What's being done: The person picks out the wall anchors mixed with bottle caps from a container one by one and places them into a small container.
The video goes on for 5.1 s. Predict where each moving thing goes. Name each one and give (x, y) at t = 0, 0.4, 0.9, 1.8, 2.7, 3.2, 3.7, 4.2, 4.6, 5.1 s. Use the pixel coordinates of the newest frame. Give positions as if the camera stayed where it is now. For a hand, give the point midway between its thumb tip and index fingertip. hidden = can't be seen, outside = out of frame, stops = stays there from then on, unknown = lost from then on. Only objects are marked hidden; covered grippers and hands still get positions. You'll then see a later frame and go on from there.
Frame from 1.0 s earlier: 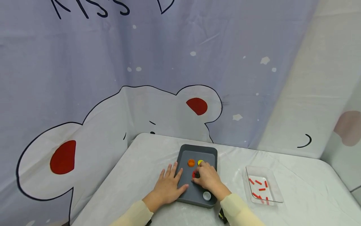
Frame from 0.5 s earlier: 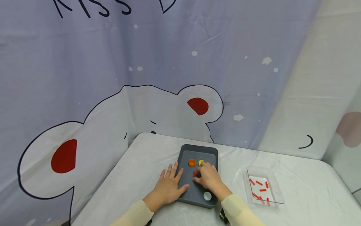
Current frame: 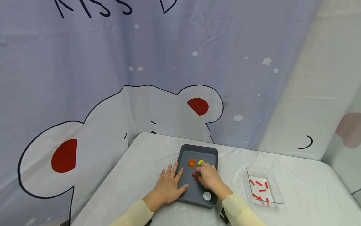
small red wall anchor: (196, 179) (195, 178) (195, 178) (195, 178) (195, 176) (195, 173) (210, 167) (230, 167) (245, 169) (260, 172)
right hand: (194, 176) (194, 178) (196, 175) (196, 176) (192, 177) (194, 174) (208, 168) (227, 168) (242, 169) (257, 173)

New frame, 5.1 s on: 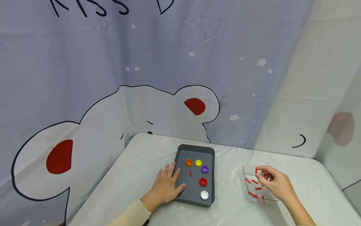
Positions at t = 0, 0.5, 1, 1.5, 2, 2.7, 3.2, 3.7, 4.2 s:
small red wall anchor: (256, 171) (262, 172) (260, 194) stops
right hand: (253, 172) (259, 172) (247, 167) (223, 163) (209, 164) (193, 166) (188, 171) stops

